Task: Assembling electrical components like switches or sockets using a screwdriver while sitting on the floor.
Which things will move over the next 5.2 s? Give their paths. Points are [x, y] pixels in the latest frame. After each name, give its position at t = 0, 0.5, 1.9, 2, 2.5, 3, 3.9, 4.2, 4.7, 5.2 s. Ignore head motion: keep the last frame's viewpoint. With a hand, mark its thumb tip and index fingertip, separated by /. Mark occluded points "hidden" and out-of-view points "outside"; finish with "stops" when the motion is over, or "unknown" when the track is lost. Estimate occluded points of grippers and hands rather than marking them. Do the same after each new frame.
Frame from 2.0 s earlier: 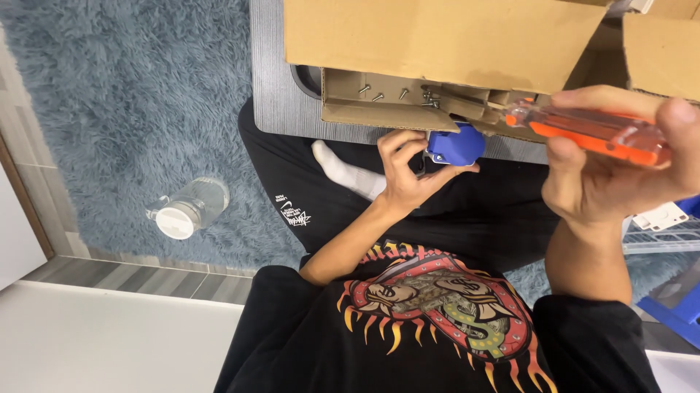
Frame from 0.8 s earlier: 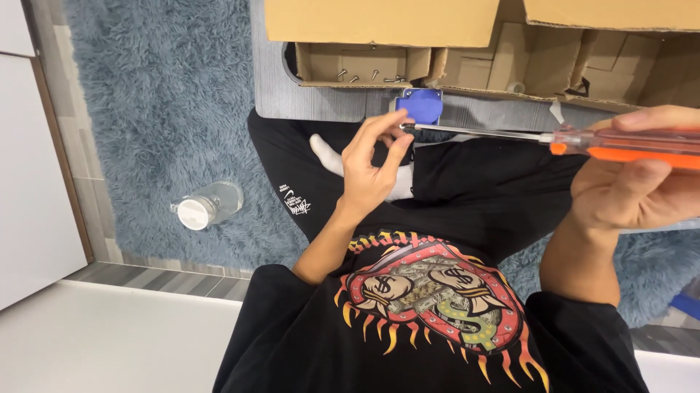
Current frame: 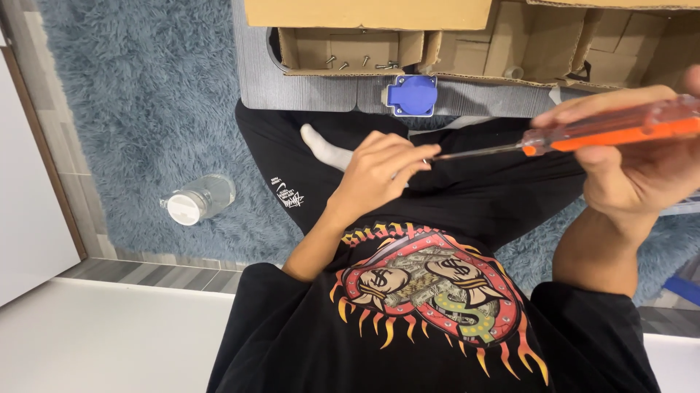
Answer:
orange-handled screwdriver: [580, 133] [585, 107] [544, 87] [538, 91] [530, 102] [535, 95] [530, 99] [519, 107] [519, 109] [515, 100]
blue-lidded socket with white housing: [412, 96] [412, 96] [420, 105] stops
small silver screw: [428, 160] [445, 137] [445, 100] [445, 100] [445, 99] [445, 103] [447, 102] hidden hidden hidden
left hand: [427, 162]/[435, 149] [410, 120]/[390, 90] [425, 127]/[402, 94] stops
right hand: [586, 149]/[600, 109] [583, 116]/[653, 60] [485, 92]/[617, 18] [476, 102]/[610, 27] [543, 110]/[569, 51] [483, 89]/[567, 48] [474, 103]/[549, 43] [468, 131]/[537, 60] [498, 122]/[521, 67] [436, 114]/[533, 50]

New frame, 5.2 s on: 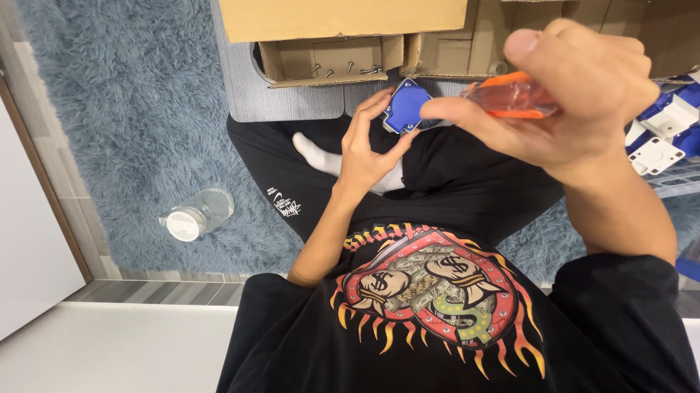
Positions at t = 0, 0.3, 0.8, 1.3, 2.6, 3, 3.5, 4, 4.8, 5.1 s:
right hand: [420, 117]/[511, 47] [494, 105]/[496, 42] [451, 101]/[495, 61] [426, 132]/[527, 61] [523, 101]/[494, 65] [454, 111]/[488, 59] [421, 130]/[516, 57] [471, 111]/[504, 36] [513, 94]/[499, 31] [468, 123]/[484, 60]

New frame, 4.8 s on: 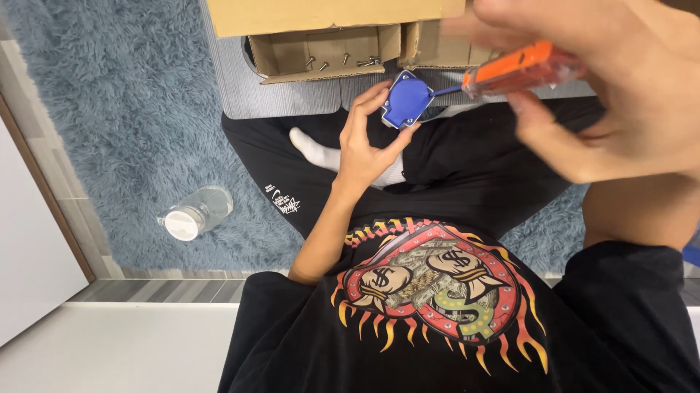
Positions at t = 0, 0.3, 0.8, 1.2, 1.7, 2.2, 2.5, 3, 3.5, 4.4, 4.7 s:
orange-handled screwdriver: [505, 74] [494, 87] [487, 96] [489, 90] [478, 82] [534, 132] [410, 204] [422, 221] stops
blue-lidded socket with white housing: [407, 100] [407, 100] [406, 100] [408, 100] [404, 100] [401, 98] [399, 96] [416, 119] [439, 181] [412, 166] [412, 162]
left hand: [416, 123]/[386, 93] [415, 124]/[386, 95] [412, 124]/[385, 94] [415, 124]/[386, 93] [413, 122]/[385, 93] [409, 118]/[384, 94] [413, 115]/[385, 82] [426, 133]/[413, 97] [429, 200]/[463, 175] [407, 168]/[411, 145] [421, 189]/[427, 160]
right hand: [513, 79]/[497, 10] [466, 111]/[481, 42] [408, 112]/[483, 48] [522, 80]/[485, 40] [422, 79]/[473, 33] [477, 135]/[511, 99] [407, 214]/[397, 198] [418, 170]/[411, 159] [459, 145]/[427, 136] [433, 187]/[417, 127] [424, 155]/[408, 137]

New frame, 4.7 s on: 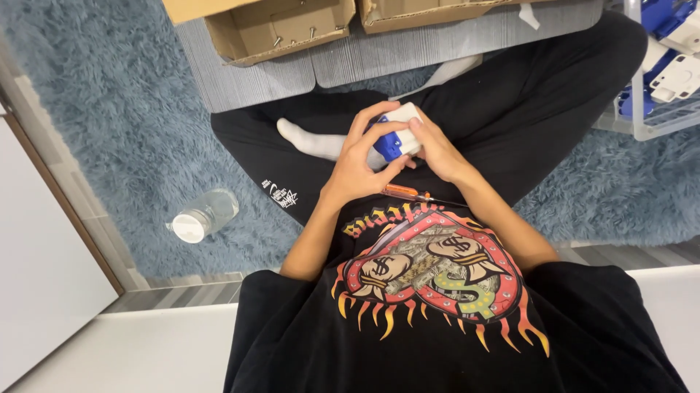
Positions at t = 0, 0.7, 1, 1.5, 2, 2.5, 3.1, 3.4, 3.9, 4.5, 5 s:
blue-lidded socket with white housing: [398, 133] [387, 130] [388, 135] [401, 133] [402, 139] [422, 134] [628, 92] outside hidden hidden hidden
left hand: [408, 158]/[408, 125] [380, 145]/[376, 97] [359, 132]/[379, 103] [403, 142]/[394, 107] [378, 133]/[390, 100] [418, 134]/[414, 107] [491, 133]/[489, 100] [470, 129]/[463, 93] outside outside outside
right hand: [412, 126]/[396, 111] [385, 155]/[390, 106] [395, 155]/[378, 140] [426, 114]/[396, 92] [400, 166]/[389, 134] [434, 144]/[423, 94] [661, 91]/[658, 61] outside [546, 68]/[574, 44] [552, 56]/[569, 44] [552, 59]/[569, 47]

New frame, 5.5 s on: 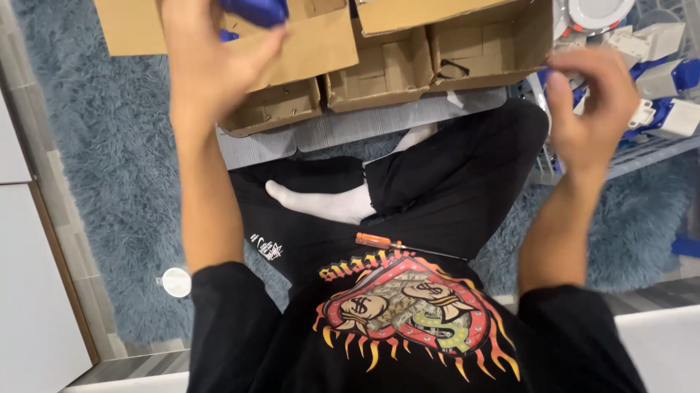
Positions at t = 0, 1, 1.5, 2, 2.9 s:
blue socket face with black terminal core: [316, 45] [347, 131] [350, 127] [350, 125] [350, 121]
black square gasket: [453, 70] hidden hidden hidden [366, 148]
right hand: [552, 69]/[548, 67] [471, 60]/[484, 54] unknown

